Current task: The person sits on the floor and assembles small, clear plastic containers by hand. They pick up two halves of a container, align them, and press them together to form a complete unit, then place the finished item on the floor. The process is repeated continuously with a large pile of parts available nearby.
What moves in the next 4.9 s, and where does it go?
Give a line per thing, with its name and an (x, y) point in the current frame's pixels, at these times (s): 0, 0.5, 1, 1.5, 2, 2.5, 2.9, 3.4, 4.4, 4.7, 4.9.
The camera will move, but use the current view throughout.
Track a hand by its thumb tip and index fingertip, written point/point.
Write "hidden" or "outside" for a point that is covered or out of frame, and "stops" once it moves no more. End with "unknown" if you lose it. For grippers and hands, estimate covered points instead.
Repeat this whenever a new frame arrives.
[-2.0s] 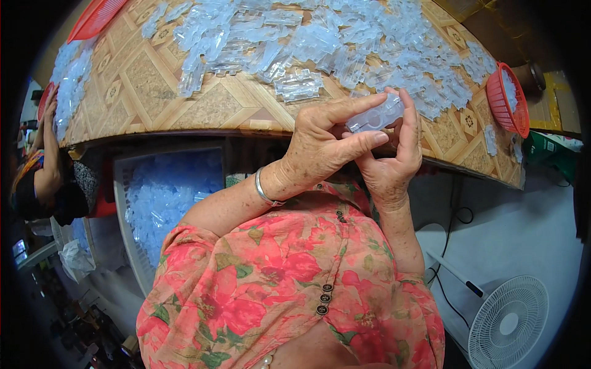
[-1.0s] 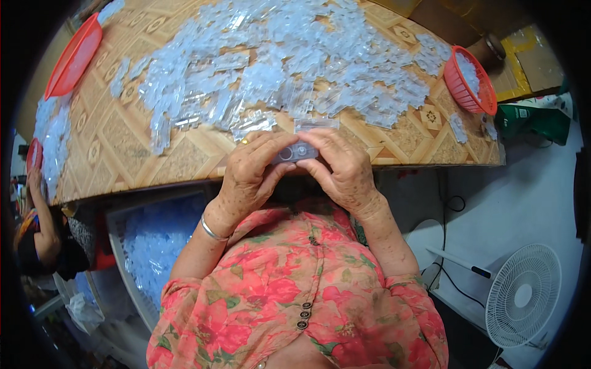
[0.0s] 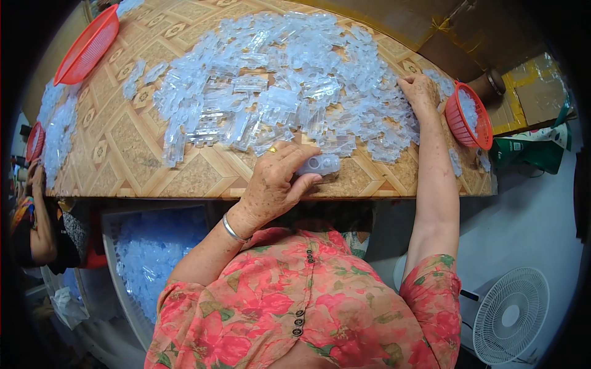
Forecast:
clear plastic container: (319, 164) (318, 165) (316, 163) (316, 162) (312, 166) (312, 169) (317, 176) (319, 183) hidden hidden hidden
small round plastic cap: hidden (423, 161) (403, 163) (356, 171) (317, 160) (315, 165) hidden hidden hidden hidden hidden
left hand: (314, 177)/(318, 150) (314, 179)/(318, 152) (309, 176)/(314, 153) (308, 174)/(310, 150) (312, 176)/(314, 153) (310, 177)/(311, 153) (316, 167)/(320, 160) (314, 170)/(324, 168) (154, 278)/(147, 281) (175, 264)/(169, 266) (224, 247)/(223, 238)
right hand: (399, 82)/(404, 81) (422, 159)/(424, 155) (401, 165)/(404, 155) (358, 177)/(357, 161) (317, 168)/(317, 156) (319, 164)/(327, 141) (316, 166)/(322, 167) (314, 169)/(322, 172) (353, 185)/(346, 170) (443, 168)/(453, 162) (447, 170)/(462, 165)

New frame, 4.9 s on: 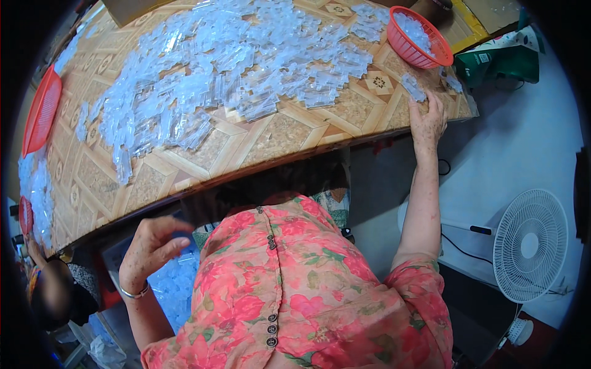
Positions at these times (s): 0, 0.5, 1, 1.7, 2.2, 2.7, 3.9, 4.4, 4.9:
clear plastic container half: (414, 88) (358, 102) (265, 128) (265, 120) (257, 127) (255, 123) (257, 122) (257, 122) (262, 124)
clear plastic container half: hidden hidden hidden (312, 102) (281, 113) (282, 98) (270, 114) (271, 114) (275, 116)
left hand: (188, 243)/(188, 235) (301, 138)/(305, 114) (258, 121)/(271, 109) (249, 115)/(271, 102) (245, 119)/(268, 104) (245, 125)/(265, 104) (255, 135)/(261, 96) (255, 137)/(262, 96) (262, 141)/(265, 99)
right hand: (410, 99)/(427, 91) (361, 122)/(374, 102) (330, 110)/(339, 86) (317, 118)/(324, 100) (282, 133)/(283, 115) (268, 130)/(279, 109) (261, 150)/(280, 87) (261, 149)/(280, 87) (266, 149)/(281, 88)

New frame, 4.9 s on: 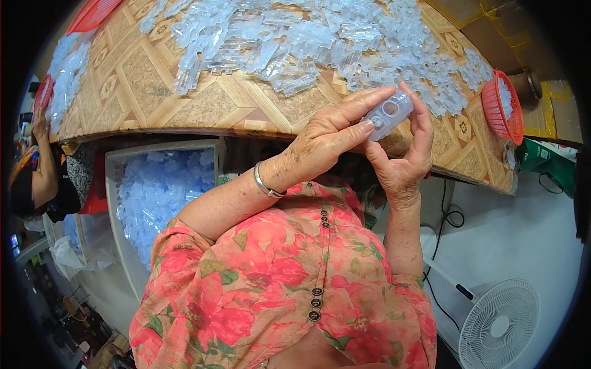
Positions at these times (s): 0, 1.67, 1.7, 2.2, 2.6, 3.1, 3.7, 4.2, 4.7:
clear plastic container half: (387, 114) (378, 101) (381, 104) (385, 111) (383, 112) (380, 115) (358, 114) (355, 110) (358, 108)
clear plastic container half: (391, 112) (382, 99) (385, 101) (389, 110) (386, 111) (384, 113) (362, 114) stops
left hand: (372, 128)/(387, 91) (367, 111)/(377, 84) (368, 110)/(379, 88) (372, 110)/(388, 89) (370, 109)/(387, 87) (380, 137)/(390, 92) (347, 119)/(366, 96) (340, 118)/(351, 96) (346, 121)/(357, 96)
right hand: (362, 134)/(409, 92) (347, 122)/(399, 86) (347, 124)/(401, 88) (351, 132)/(406, 96) (349, 132)/(405, 98) (349, 127)/(403, 102) (363, 127)/(373, 104) (362, 125)/(372, 99) (443, 52)/(445, 48)

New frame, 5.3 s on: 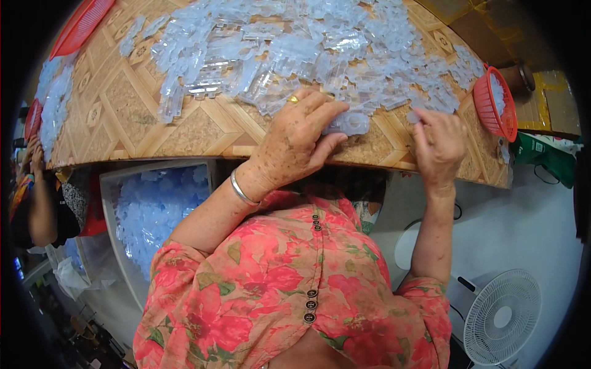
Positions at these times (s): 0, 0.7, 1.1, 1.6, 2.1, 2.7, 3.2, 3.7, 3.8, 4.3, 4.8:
clear plastic container half: (348, 124) (345, 122) (347, 124) (362, 119) (373, 145) (372, 142) (354, 144) (346, 132) (345, 130) (351, 143) (345, 129)
clear plastic container half: (352, 124) (348, 123) (351, 123) (366, 118) (377, 144) (375, 140) (357, 144) (348, 133) (348, 130) (355, 143) (349, 129)
small round plastic cap: (413, 116) (407, 129) (385, 128) hidden hidden hidden (406, 126) stops
left hand: (339, 135)/(347, 106) (338, 133)/(344, 107) (338, 132)/(343, 106) (364, 135)/(354, 109) (364, 139)/(376, 120) (374, 164)/(385, 116) (344, 155)/(362, 127) (335, 137)/(345, 119) (336, 136)/(344, 117) (346, 154)/(350, 129) (336, 136)/(343, 116)
right hand: (419, 116)/(420, 106) (407, 133)/(410, 121) (380, 134)/(388, 120) (342, 145)/(391, 99) (348, 163)/(397, 115) (344, 156)/(396, 116) (358, 157)/(373, 126) (349, 141)/(356, 121) (348, 139)/(356, 120) (352, 157)/(368, 126) (404, 130)/(415, 114)

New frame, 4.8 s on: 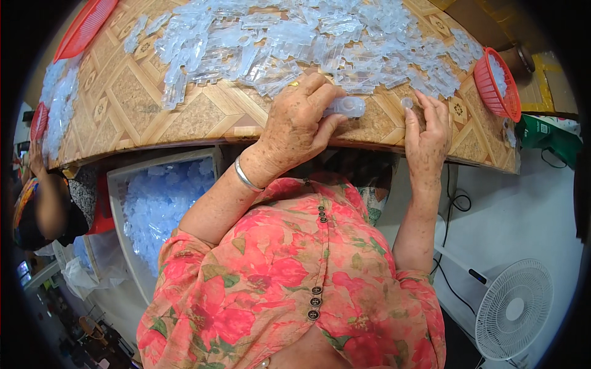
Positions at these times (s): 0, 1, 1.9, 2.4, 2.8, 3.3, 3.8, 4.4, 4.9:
clear plastic container half: (344, 107) (346, 103) (359, 108) (354, 100) (350, 94) hidden hidden hidden hidden
clear plastic container half: (348, 107) (348, 102) (360, 108) (355, 100) (352, 93) hidden hidden hidden hidden
small round plastic cap: (407, 102) (348, 97) hidden hidden hidden hidden hidden hidden hidden
clear plastic container half: hidden hidden hidden hidden hidden hidden hidden (205, 64) (344, 76)
left hand: (336, 115)/(341, 94) (338, 114)/(341, 91) (352, 103)/(353, 88) (350, 108)/(355, 80) (343, 108)/(343, 71) (159, 228)/(152, 219) (183, 82)/(169, 57) (190, 57)/(206, 45) (348, 83)/(349, 64)
right hand: (405, 109)/(415, 93) (351, 109)/(356, 94) (360, 91)/(357, 102) (353, 94)/(354, 103) (361, 83)/(355, 81) (365, 96)/(354, 88) (370, 100)/(360, 92) (374, 103)/(363, 95) (385, 100)/(377, 91)

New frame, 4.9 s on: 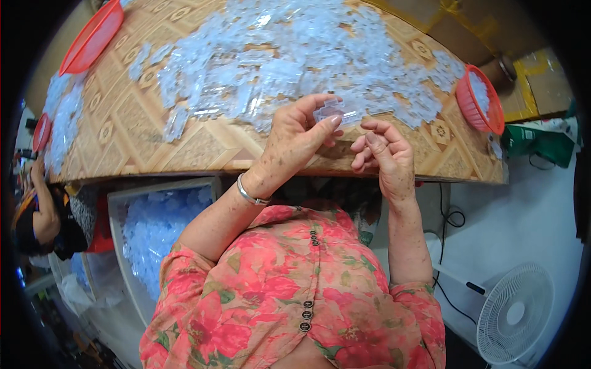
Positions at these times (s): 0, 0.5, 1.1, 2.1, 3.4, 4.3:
clear plastic container half: (332, 112) (340, 127) (347, 125) (360, 141) stops
clear plastic container half: hidden hidden (416, 128) (366, 140) stops
left hand: (336, 119)/(337, 100) (339, 136)/(343, 114) (346, 133)/(344, 119) (349, 138)/(361, 120) (350, 147)/(363, 122) (349, 149)/(364, 123)
right hand: (371, 132)/(364, 124) (426, 120)/(440, 109) (412, 140)/(432, 131) (341, 171)/(378, 114) (341, 168)/(377, 117) (339, 168)/(376, 123)

